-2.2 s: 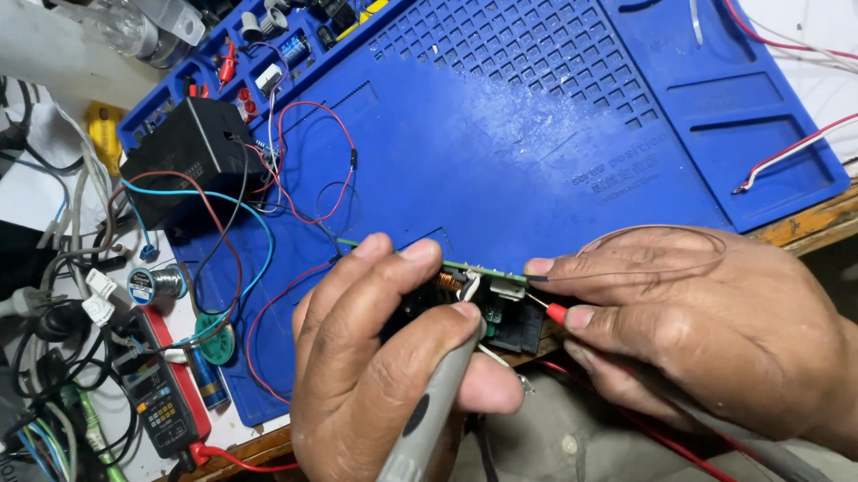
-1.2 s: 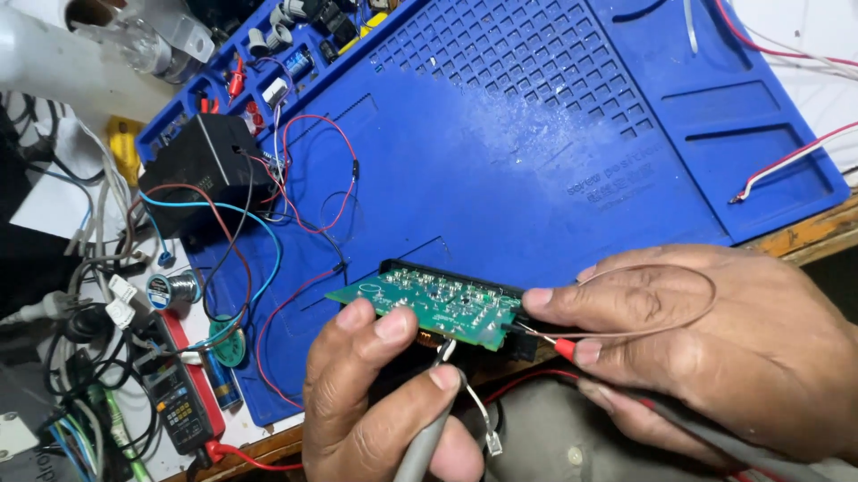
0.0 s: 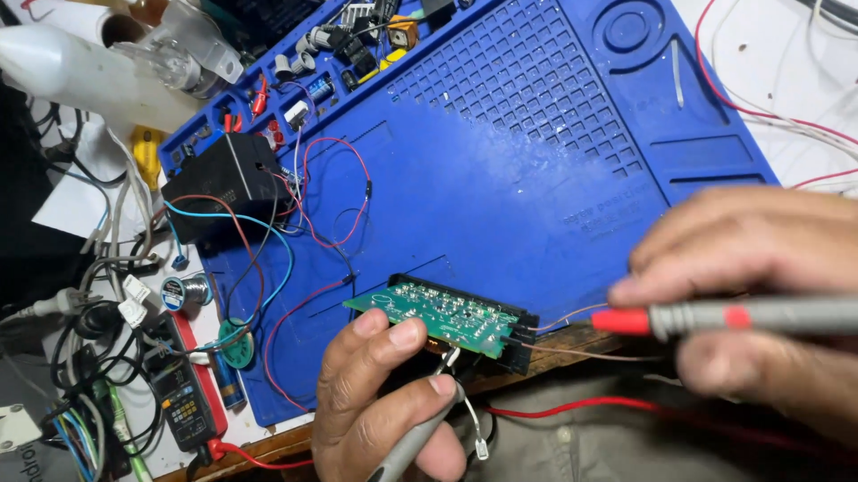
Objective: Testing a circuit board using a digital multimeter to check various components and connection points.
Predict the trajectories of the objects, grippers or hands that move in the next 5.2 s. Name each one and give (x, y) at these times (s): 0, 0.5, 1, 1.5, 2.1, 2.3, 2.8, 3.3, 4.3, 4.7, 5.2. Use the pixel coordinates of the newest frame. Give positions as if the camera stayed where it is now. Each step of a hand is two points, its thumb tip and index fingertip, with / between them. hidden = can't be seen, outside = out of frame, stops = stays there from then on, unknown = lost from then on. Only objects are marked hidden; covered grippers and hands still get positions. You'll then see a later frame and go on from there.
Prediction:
grey and red multimeter probe: (731, 317) (602, 211) (643, 221) (594, 285) (625, 282) (627, 287) (639, 284) (641, 279) stops
grey and black multimeter probe: (418, 434) (425, 434) (408, 436) outside (444, 446) (461, 445) (465, 444) (469, 444) (463, 440) (467, 443) (475, 450)
left hand: (456, 447)/(445, 386) (450, 444)/(447, 397) (449, 453)/(442, 380) (502, 479)/(431, 424) (506, 397)/(455, 376) (524, 379)/(465, 375) (517, 401)/(470, 371) (522, 400)/(475, 369) (523, 399)/(475, 368) (531, 390)/(478, 375) (537, 379)/(479, 372)
right hand: (649, 369)/(604, 315) (515, 305)/(534, 314) (520, 309)/(542, 316) (519, 307)/(527, 326) (536, 318)/(532, 323) (537, 322)/(528, 324) (540, 325)/(536, 322) (541, 324)/(537, 321) stops

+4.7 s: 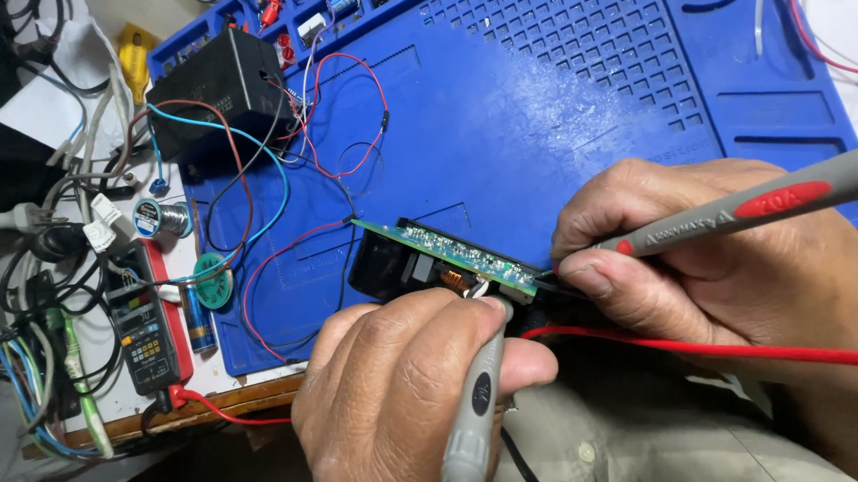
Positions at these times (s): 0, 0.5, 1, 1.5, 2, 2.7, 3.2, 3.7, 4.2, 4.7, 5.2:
green circuit board assembly: (445, 262) (445, 262) (445, 262) (445, 262) (445, 262) (445, 262) (445, 262) (445, 262) (392, 277) (422, 273) (437, 265)
grey and red multimeter probe: (713, 217) (715, 223) (711, 222) (711, 221) (711, 220) (711, 221) (718, 231) (683, 229) (730, 356) (618, 353) (697, 227)
grey and black multimeter probe: (479, 391) (486, 401) (481, 394) (474, 391) (473, 400) (468, 395) (459, 424) (358, 400) (247, 311) (259, 282) (275, 385)
left hand: (566, 334)/(500, 313) (571, 326)/(500, 309) (559, 346)/(504, 310) (558, 345)/(502, 309) (559, 344)/(501, 313) (559, 343)/(501, 313) (556, 369)/(490, 343) (339, 463)/(367, 391) (266, 391)/(284, 326) (265, 368)/(304, 291) (327, 363)/(327, 337)
right hand: (583, 258)/(566, 271) (581, 265)/(570, 277) (579, 269)/(571, 274) (577, 266)/(574, 276) (579, 263)/(571, 273) (575, 266)/(573, 276) (580, 269)/(572, 274) (561, 260)/(551, 272) (634, 321)/(622, 263) (531, 300)/(528, 272) (675, 260)/(578, 216)

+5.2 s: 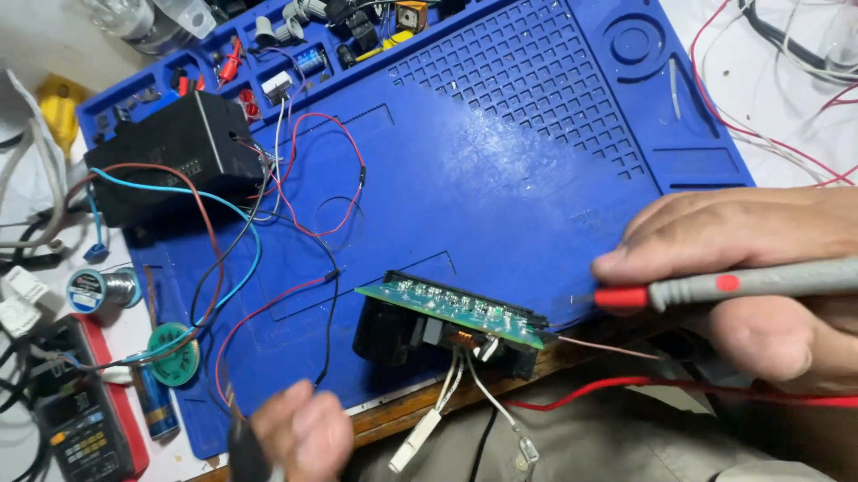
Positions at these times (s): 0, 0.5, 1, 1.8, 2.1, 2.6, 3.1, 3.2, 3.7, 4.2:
grey and red multimeter probe: (731, 285) (727, 272) (767, 267) (689, 286) (689, 278) (673, 280) (672, 279) (671, 280) (671, 278) (750, 255)
grey and black multimeter probe: (248, 453) hidden hidden outside (494, 435) (488, 418) (488, 416) (487, 414) (482, 413) (509, 410)
left hand: (305, 418)/(301, 389) outside unknown
right hand: (738, 323)/(602, 268) (655, 314)/(575, 308) (731, 317)/(592, 320) (608, 312)/(576, 308) (610, 304)/(578, 307) (604, 304)/(569, 304) (605, 304)/(573, 301) (606, 303)/(572, 301) (606, 300)/(573, 300) (630, 303)/(594, 317)

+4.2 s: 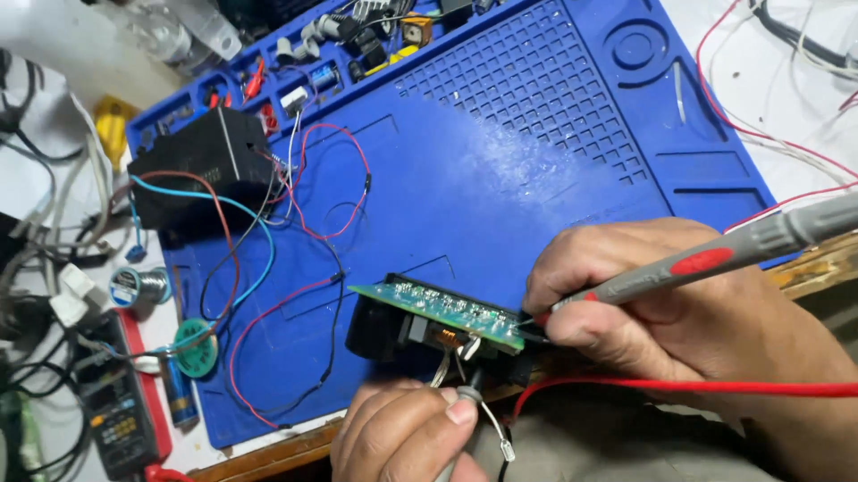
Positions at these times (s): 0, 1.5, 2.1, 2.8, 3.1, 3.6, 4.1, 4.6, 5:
green circuit board assembly: (437, 321) hidden hidden (421, 366) (422, 369) (433, 361) (446, 353) (414, 369) (417, 364)
grey and red multimeter probe: (677, 270) hidden hidden hidden hidden hidden hidden (612, 434) (623, 432)
grey and black multimeter probe: (464, 415) hidden hidden (345, 472) (347, 476) (363, 465) outside outside outside
right hand: (556, 313)/(544, 328) (609, 433)/(536, 402) (605, 428)/(528, 416) (592, 445)/(530, 412) (587, 453)/(532, 406) (589, 451)/(535, 402) (616, 474)/(566, 404) (508, 416)/(522, 421) (527, 421)/(521, 385)

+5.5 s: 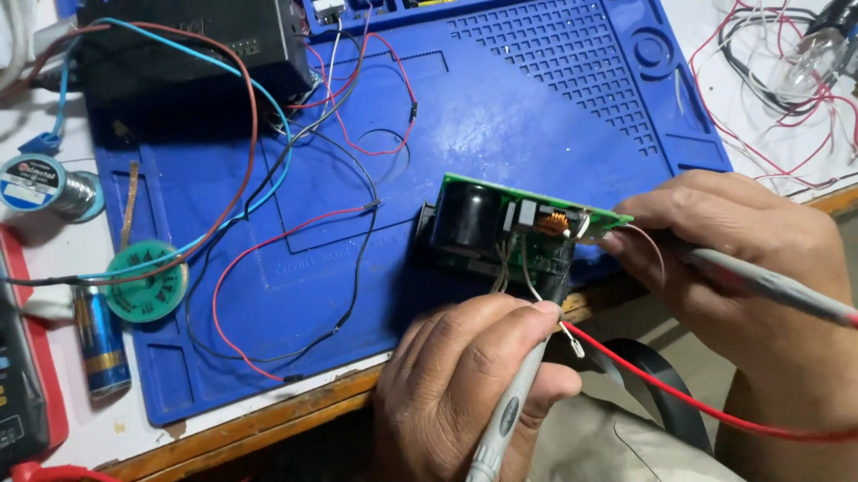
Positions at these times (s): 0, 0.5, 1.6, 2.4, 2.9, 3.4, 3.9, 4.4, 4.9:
grey and red multimeter probe: (757, 281) (685, 285) (688, 318) (696, 297) stops
grey and black multimeter probe: (512, 402) (530, 353) (546, 319) (549, 326) (567, 306) (572, 305) (574, 310) stops
left hand: (568, 384)/(547, 314) (563, 329)/(543, 291) (584, 328)/(547, 282) (588, 331)/(550, 284) (606, 334)/(559, 284) (611, 334)/(562, 282) (612, 336)/(569, 288) stops
right hand: (613, 234)/(619, 224) (734, 328)/(688, 289) (597, 290)/(589, 296) (603, 284)/(589, 271) (603, 287)/(610, 254) (599, 283)/(605, 254) (600, 287)/(607, 253) (607, 298)/(609, 253) (603, 289)/(609, 252)

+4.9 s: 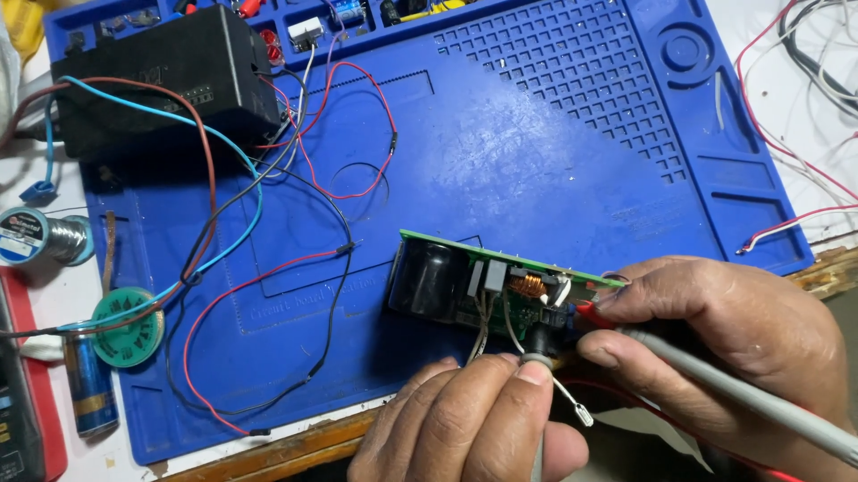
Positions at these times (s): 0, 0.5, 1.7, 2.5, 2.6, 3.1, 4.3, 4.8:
green circuit board assembly: (496, 284) (490, 286) (487, 290) (490, 293) (488, 295) (487, 298) (479, 292) (483, 288)
grey and black multimeter probe: (536, 402) (535, 399) (492, 411) (491, 396) stops
left hand: (579, 442)/(533, 372) (572, 441)/(530, 369) (556, 374)/(511, 332) (548, 382)/(509, 327) (543, 384)/(510, 328) (546, 392)/(507, 331) (550, 389)/(511, 333) (568, 387)/(520, 326)
right hand: (596, 350)/(605, 308) (597, 355)/(599, 312) (601, 369)/(602, 320) (604, 368)/(611, 314) (609, 378)/(616, 312) (611, 387)/(613, 313) stops

